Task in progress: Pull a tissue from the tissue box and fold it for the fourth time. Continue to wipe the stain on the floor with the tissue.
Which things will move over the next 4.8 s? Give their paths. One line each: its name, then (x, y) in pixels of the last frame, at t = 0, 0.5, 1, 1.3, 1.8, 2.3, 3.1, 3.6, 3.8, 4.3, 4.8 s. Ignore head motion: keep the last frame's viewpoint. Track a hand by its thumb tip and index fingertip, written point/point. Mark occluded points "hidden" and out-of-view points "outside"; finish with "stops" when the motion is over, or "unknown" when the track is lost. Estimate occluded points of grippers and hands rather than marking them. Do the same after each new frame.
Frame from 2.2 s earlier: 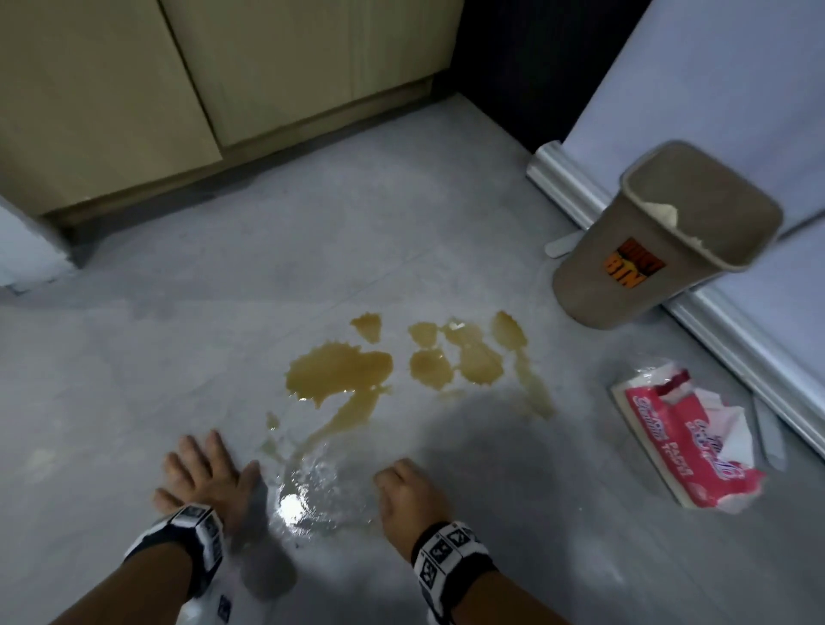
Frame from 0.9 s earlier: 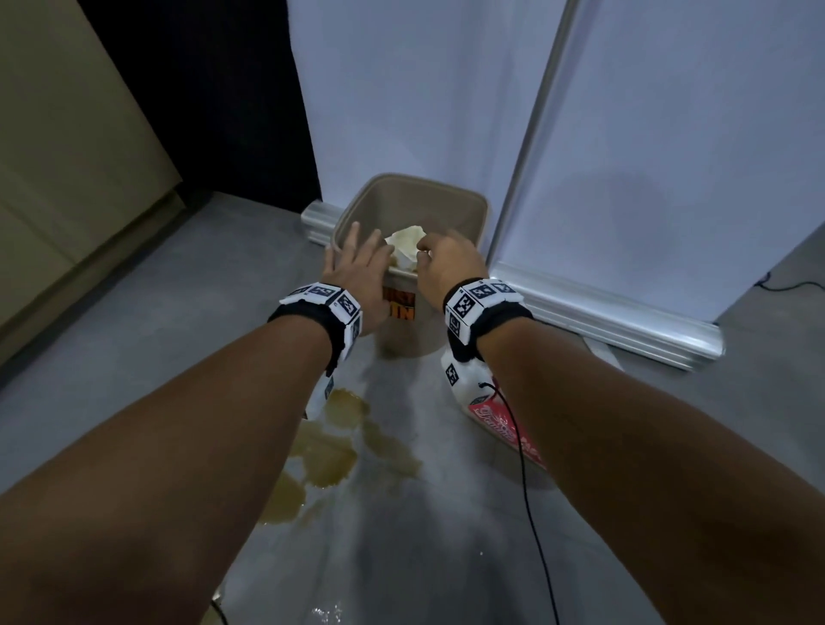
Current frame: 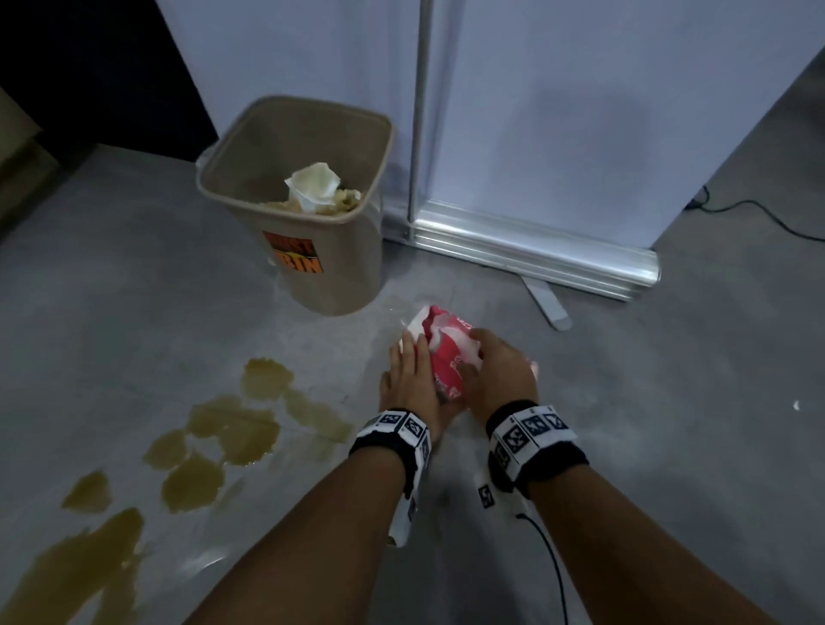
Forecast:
white paper tissue: (459, 343) (460, 341) (476, 318) (381, 328) (212, 516) outside (255, 610) (238, 589) outside (220, 619) (209, 611)
left hand: (469, 398)/(417, 332) (477, 397)/(413, 338) (473, 399)/(415, 342) (387, 361)/(392, 360) (168, 563)/(24, 537) outside outside outside outside outside outside
right hand: (459, 364)/(465, 336) (479, 338)/(477, 338) (495, 270)/(491, 278) (432, 248)/(429, 259) (285, 465)/(277, 433) (235, 592)/(242, 574) outside/(246, 584) (214, 605)/(245, 545) outside/(195, 610) outside/(209, 582) outside/(215, 573)

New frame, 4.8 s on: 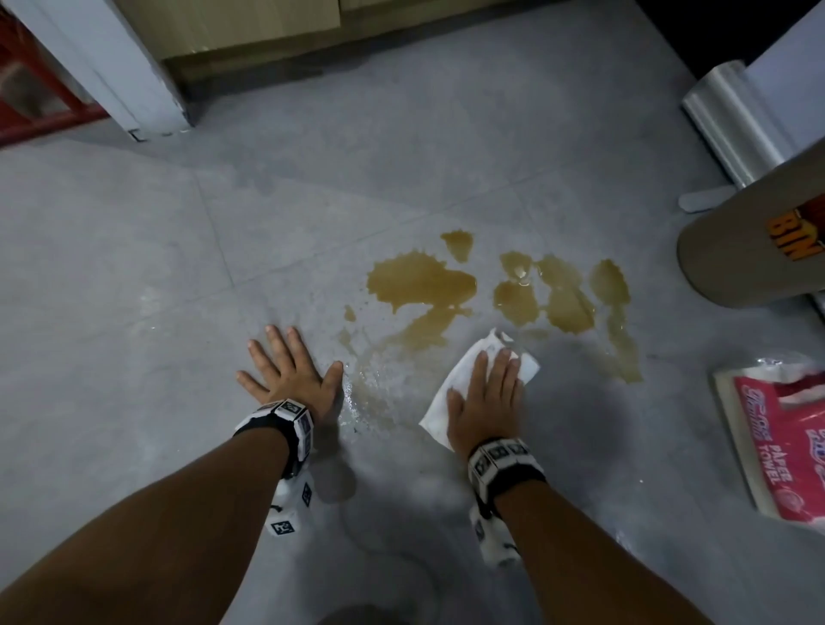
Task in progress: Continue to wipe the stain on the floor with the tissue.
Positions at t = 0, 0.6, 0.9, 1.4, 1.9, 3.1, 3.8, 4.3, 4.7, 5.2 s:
white paper tissue: (474, 383) (467, 369) (453, 401) (424, 405) (445, 376) (443, 357) (450, 388) (433, 380) (408, 397) (416, 382)
right hand: (453, 388)/(480, 364) (443, 378)/(475, 352) (443, 429)/(451, 384) (418, 431)/(423, 379) (428, 395)/(445, 366) (418, 387)/(438, 346) (431, 418)/(450, 376) (417, 416)/(430, 364) (400, 432)/(400, 381) (418, 379)/(420, 376)

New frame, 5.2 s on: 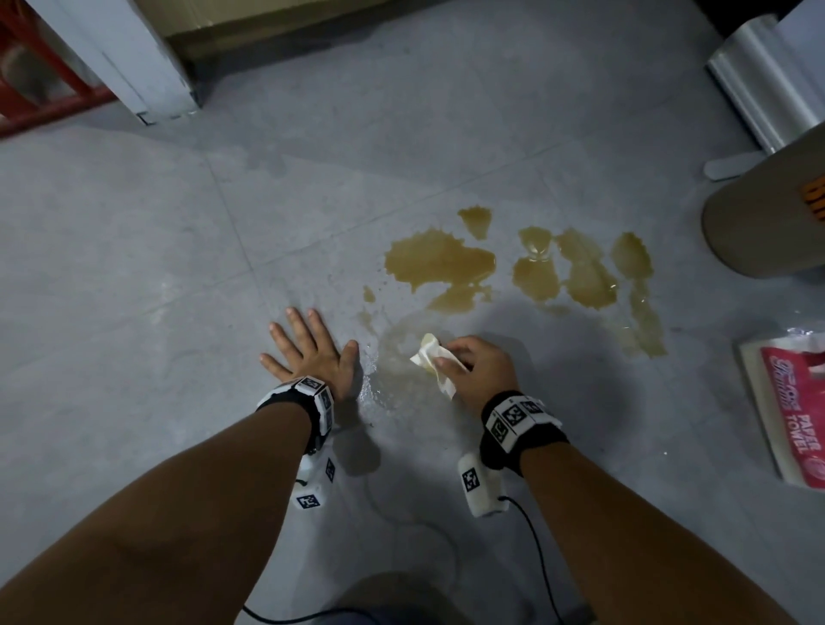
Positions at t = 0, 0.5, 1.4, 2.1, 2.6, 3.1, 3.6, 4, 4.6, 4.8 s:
white paper tissue: (438, 361) (456, 341) (405, 397) (405, 316) (425, 349) (445, 383) (445, 363) (472, 368) (383, 408) (460, 365)
right hand: (441, 358)/(442, 355) (449, 369)/(466, 333) (399, 441)/(381, 397) (385, 355)/(384, 312) unknown

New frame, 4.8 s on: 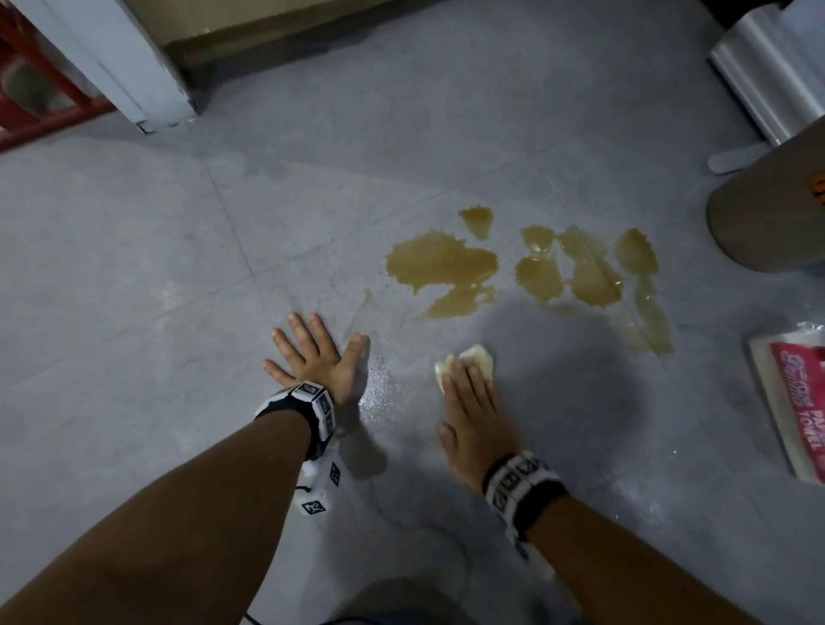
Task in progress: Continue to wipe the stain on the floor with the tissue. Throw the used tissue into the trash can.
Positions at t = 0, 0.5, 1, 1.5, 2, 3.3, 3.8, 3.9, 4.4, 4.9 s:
white paper tissue: (464, 367) (413, 381) (418, 337) (370, 354) (405, 396) (474, 373) (536, 388) (535, 389) outside outside
left hand: (359, 336)/(316, 317) (359, 334)/(314, 316) (360, 333)/(316, 316) (355, 334)/(314, 317) (355, 335)/(315, 316) (367, 340)/(314, 319) (376, 342)/(319, 319) (426, 366)/(387, 309) outside outside
right hand: (443, 431)/(448, 379) (409, 444)/(396, 405) (403, 398)/(401, 353) (383, 411)/(348, 366) (410, 461)/(395, 416) (456, 427)/(460, 379) (525, 444)/(519, 389) (535, 421)/(525, 385) outside outside

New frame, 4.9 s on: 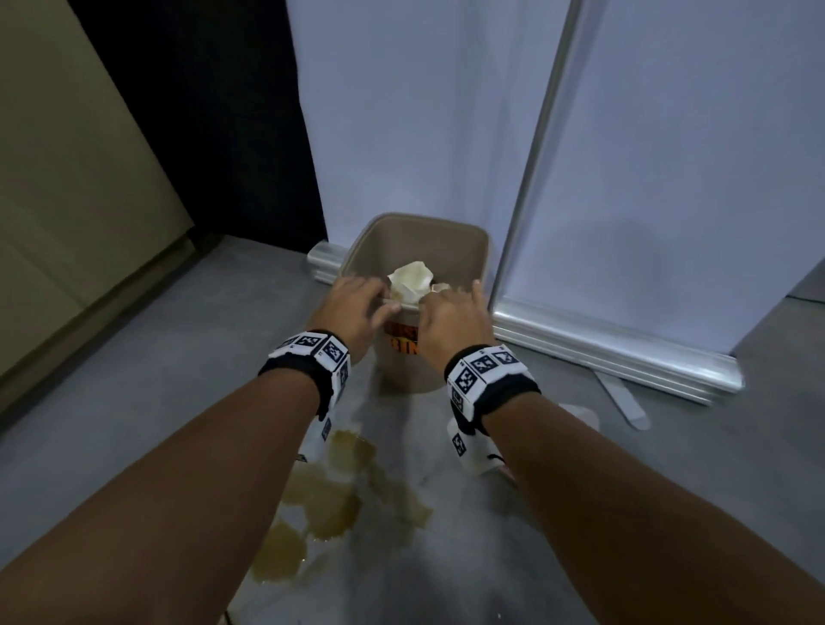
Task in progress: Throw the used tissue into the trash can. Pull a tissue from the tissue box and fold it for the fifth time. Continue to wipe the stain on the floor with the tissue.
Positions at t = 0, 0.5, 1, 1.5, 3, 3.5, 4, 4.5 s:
white paper tissue: (425, 302) (448, 306) (456, 302) stops
white paper tissue: (580, 416) (580, 416) (547, 432) (560, 434) (324, 607) outside outside outside
left hand: (394, 303)/(383, 305) (394, 306)/(386, 300) (553, 502)/(512, 426) (562, 501)/(504, 429) outside/(232, 578) outside outside outside
right hand: (424, 307)/(424, 309) (458, 344)/(479, 305) (553, 453)/(559, 444) (595, 445)/(589, 434) (394, 537)/(383, 513) outside/(357, 604) (348, 620)/(359, 624) (302, 587)/(329, 544)

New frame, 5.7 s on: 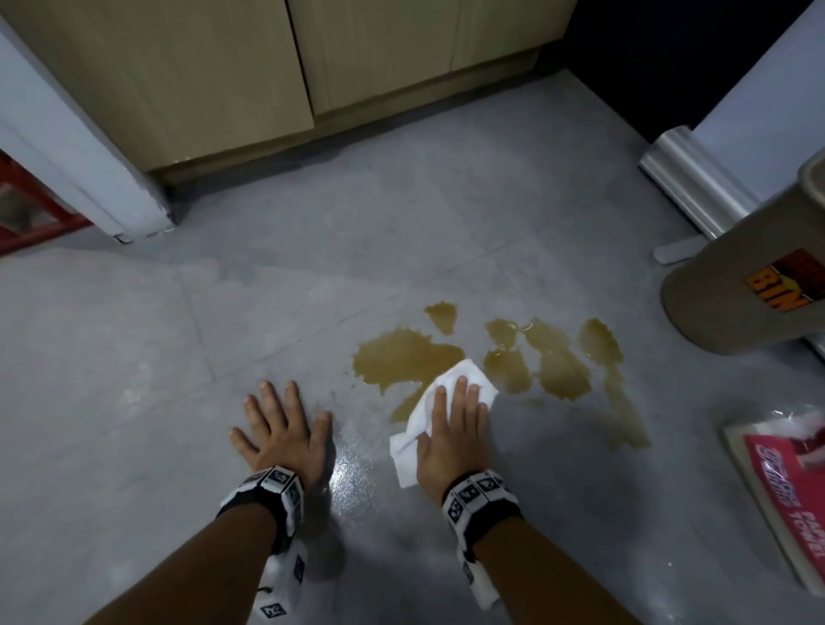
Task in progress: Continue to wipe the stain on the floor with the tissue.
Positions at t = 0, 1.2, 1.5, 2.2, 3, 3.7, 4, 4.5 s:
white paper tissue: (441, 415) (431, 425) (398, 425) (398, 399) (400, 426) (405, 426) (413, 426) (407, 433)
right hand: (423, 443)/(443, 393) (402, 485)/(419, 427) (379, 455)/(398, 405) (383, 432)/(396, 381) (393, 464)/(393, 423) (407, 421)/(427, 412) (378, 469)/(405, 427) (389, 468)/(401, 432)

